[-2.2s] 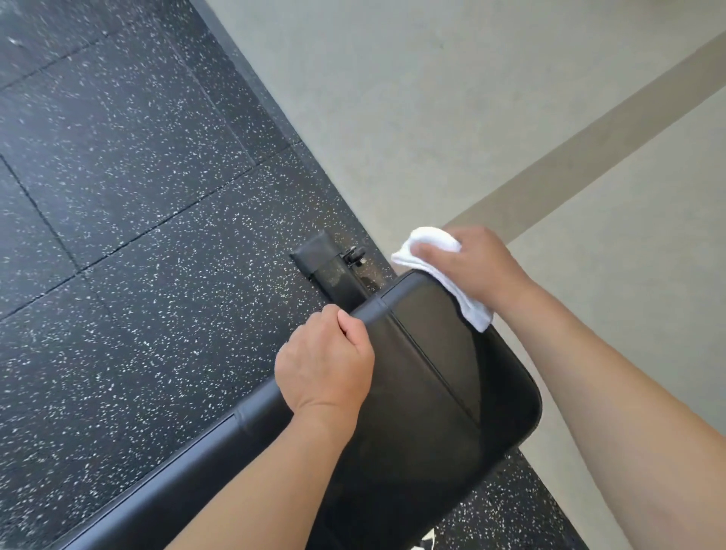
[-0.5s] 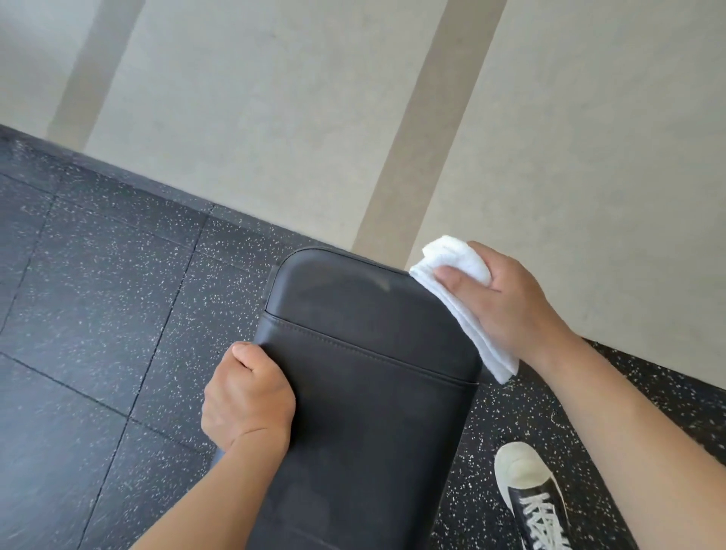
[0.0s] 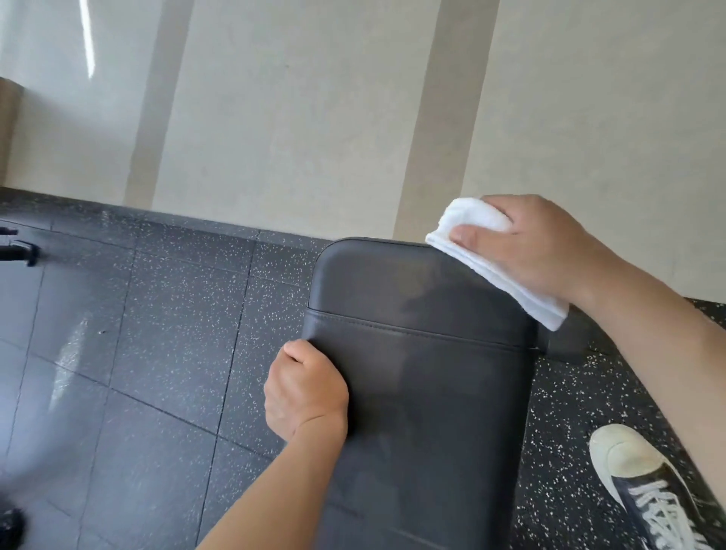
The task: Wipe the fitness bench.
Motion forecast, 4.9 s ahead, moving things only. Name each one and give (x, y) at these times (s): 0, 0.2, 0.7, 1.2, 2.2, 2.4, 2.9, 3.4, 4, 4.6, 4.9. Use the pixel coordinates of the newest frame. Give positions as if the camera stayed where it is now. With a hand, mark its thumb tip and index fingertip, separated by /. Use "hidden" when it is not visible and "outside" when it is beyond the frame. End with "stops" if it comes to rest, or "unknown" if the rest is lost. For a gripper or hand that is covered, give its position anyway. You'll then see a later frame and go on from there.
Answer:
white cleaning cloth: (482, 244) (524, 258) (552, 341) (536, 268) (545, 322) (527, 256) (508, 369) (321, 262) (361, 364) (379, 396) (281, 409)
left hand: (283, 351)/(312, 365) (283, 350)/(307, 360) (286, 347)/(302, 352) (283, 348)/(305, 357) (285, 348)/(306, 353) (285, 349)/(305, 352) (282, 348)/(305, 353) (290, 352)/(312, 373) (275, 501)/(294, 496) stops
right hand: (453, 229)/(458, 234) (515, 232)/(514, 244) (556, 316)/(549, 318) (541, 247)/(531, 250) (548, 294)/(543, 303) (535, 234)/(526, 243) (509, 369)/(520, 391) (318, 269)/(338, 251) (356, 369)/(391, 372) (371, 398)/(405, 381) (285, 415)/(303, 403)

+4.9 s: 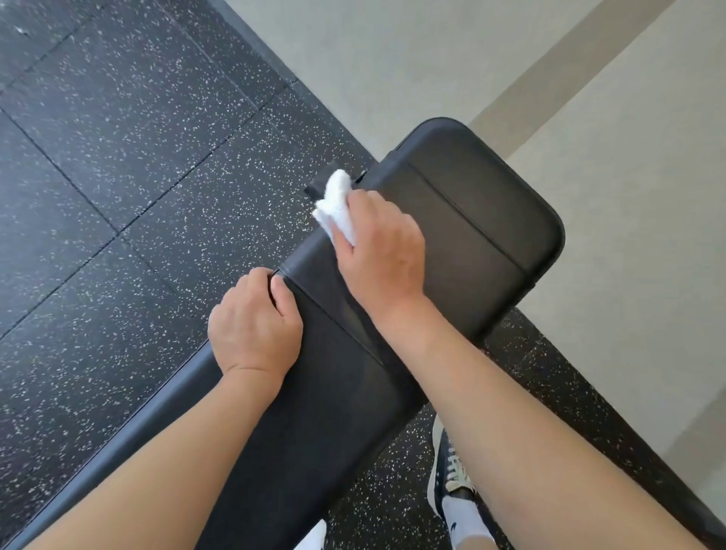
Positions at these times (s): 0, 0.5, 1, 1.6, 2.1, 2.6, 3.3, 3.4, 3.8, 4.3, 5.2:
white cleaning cloth: (336, 209) (436, 251) (319, 300) (324, 233) (512, 262) (433, 396) (422, 424) (396, 447) (454, 377) (321, 527) (155, 530)
left hand: (273, 280)/(273, 293) (273, 279)/(272, 293) (271, 280)/(273, 293) (274, 280)/(275, 294) (275, 280)/(272, 296) (269, 280)/(266, 296) (266, 279)/(266, 293) (267, 278)/(265, 293) (268, 276)/(261, 270) (287, 282)/(271, 283) (43, 472)/(71, 500)
right hand: (336, 215)/(356, 217) (436, 246)/(457, 253) (330, 297)/(339, 296) (327, 241)/(345, 232) (514, 254)/(526, 276) (430, 387)/(434, 399) (424, 415)/(422, 424) (398, 439)/(397, 446) (465, 368)/(463, 374) (314, 521)/(321, 540) (165, 515)/(181, 511)

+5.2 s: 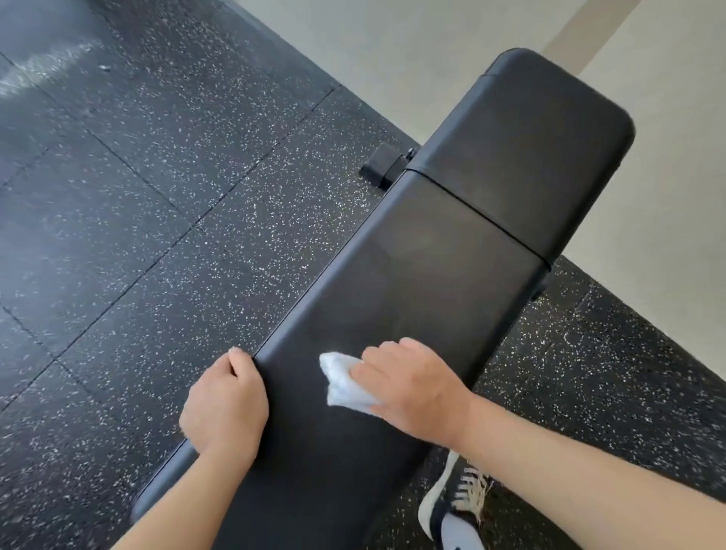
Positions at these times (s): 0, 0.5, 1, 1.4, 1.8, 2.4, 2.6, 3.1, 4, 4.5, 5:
white cleaning cloth: (345, 382) (302, 260) (415, 192) (294, 355) (345, 202) (330, 229) (219, 356) (256, 366) (359, 324) (376, 387) (488, 239)
left hand: (225, 357)/(244, 389) (227, 362)/(243, 388) (228, 363)/(243, 390) (229, 363)/(246, 388) (228, 363)/(243, 392) (191, 423)/(203, 445) (129, 500)/(153, 500) (114, 512)/(141, 504) (323, 313)/(298, 330) (332, 277)/(318, 288) (330, 278)/(309, 286)
right hand: (352, 368)/(364, 365) (303, 258)/(325, 256) (411, 185)/(436, 201) (294, 345)/(305, 333) (337, 206)/(356, 208) (324, 237)/(330, 230) (219, 363)/(229, 354) (251, 368)/(274, 354) (362, 321)/(384, 317) (387, 370)/(395, 378) (495, 239)/(507, 244)

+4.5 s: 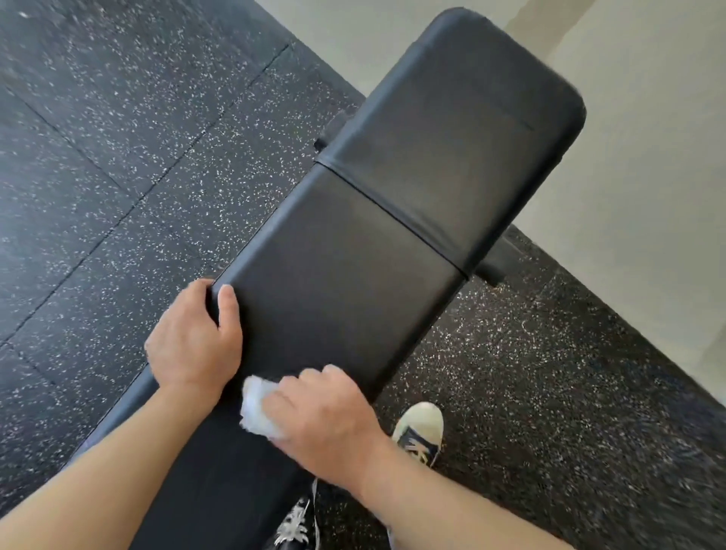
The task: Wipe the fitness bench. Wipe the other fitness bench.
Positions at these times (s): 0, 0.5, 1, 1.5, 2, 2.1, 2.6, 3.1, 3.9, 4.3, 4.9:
white cleaning cloth: (259, 408) (394, 247) (280, 358) (217, 358) outside outside (338, 362) hidden hidden hidden hidden
left hand: (223, 287)/(217, 295) (221, 288)/(209, 292) (212, 289)/(213, 302) (94, 433)/(105, 429) outside outside outside unknown
right hand: (273, 390)/(284, 397) (401, 248)/(414, 253) (278, 353)/(291, 336) (204, 363)/(241, 354) outside outside/(65, 537) (316, 346)/(348, 348) unknown

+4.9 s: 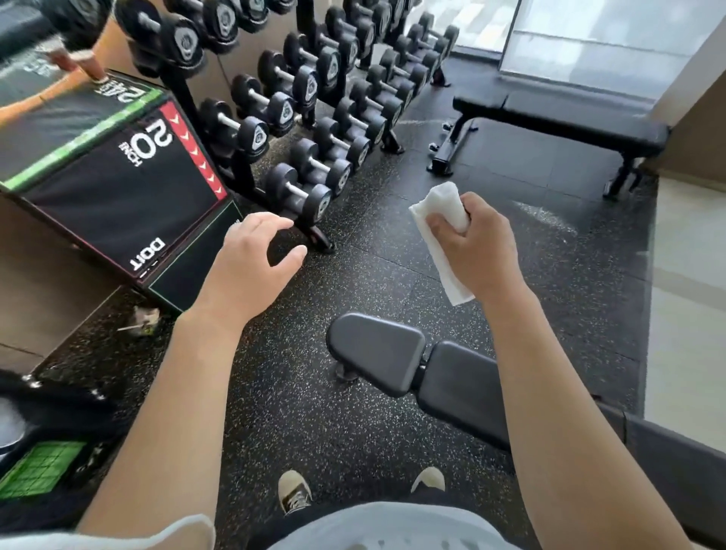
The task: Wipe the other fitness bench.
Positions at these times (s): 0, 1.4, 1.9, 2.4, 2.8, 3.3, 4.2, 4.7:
white cleaning cloth: (441, 227) (213, 143) (257, 98) (270, 67) (248, 43) (278, 38) (462, 16) (504, 10)
left hand: (300, 249)/(292, 225) (107, 177)/(99, 162) (163, 110)/(158, 96) (202, 62)/(206, 49) (188, 43)/(194, 30) (220, 35)/(224, 22) (406, 4)/outside outside
right hand: (436, 216)/(451, 227) (205, 137)/(224, 142) (253, 92)/(268, 99) (269, 60)/(276, 70) (249, 37)/(252, 47) (276, 29)/(284, 42) (465, 8)/(467, 20) (508, 2)/(507, 14)

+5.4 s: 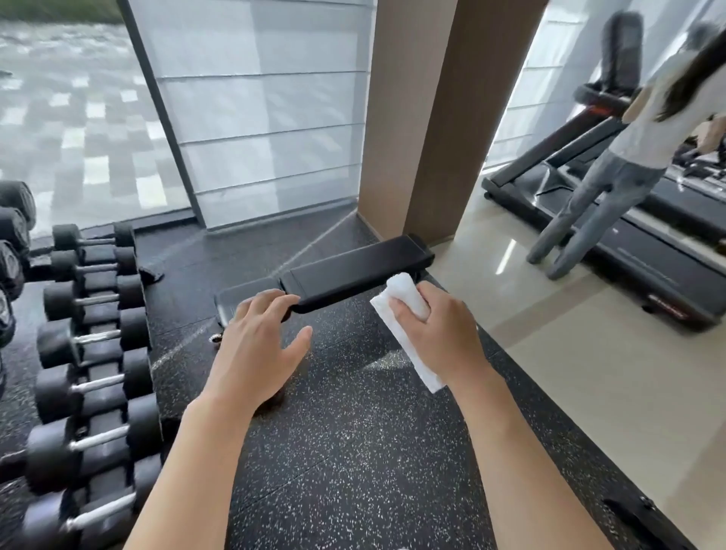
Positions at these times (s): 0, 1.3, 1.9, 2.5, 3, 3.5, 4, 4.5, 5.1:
white cleaning cloth: (403, 314) (338, 179) (266, 178) (229, 210) (225, 261) (219, 298) (217, 286) (225, 299) (205, 295)
left hand: (308, 326)/(299, 296) (277, 198)/(263, 186) (210, 199)/(199, 192) (180, 230)/(173, 226) (209, 285)/(198, 280) (236, 323)/(219, 320) (230, 318)/(217, 316) (221, 306)/(215, 304) (216, 306)/(220, 313)
right hand: (395, 299)/(420, 319) (332, 172)/(346, 179) (260, 175)/(270, 175) (225, 210)/(234, 206) (221, 261)/(229, 260) (222, 302)/(225, 299) (211, 285)/(221, 285) (225, 298)/(230, 297) (215, 297)/(214, 296)

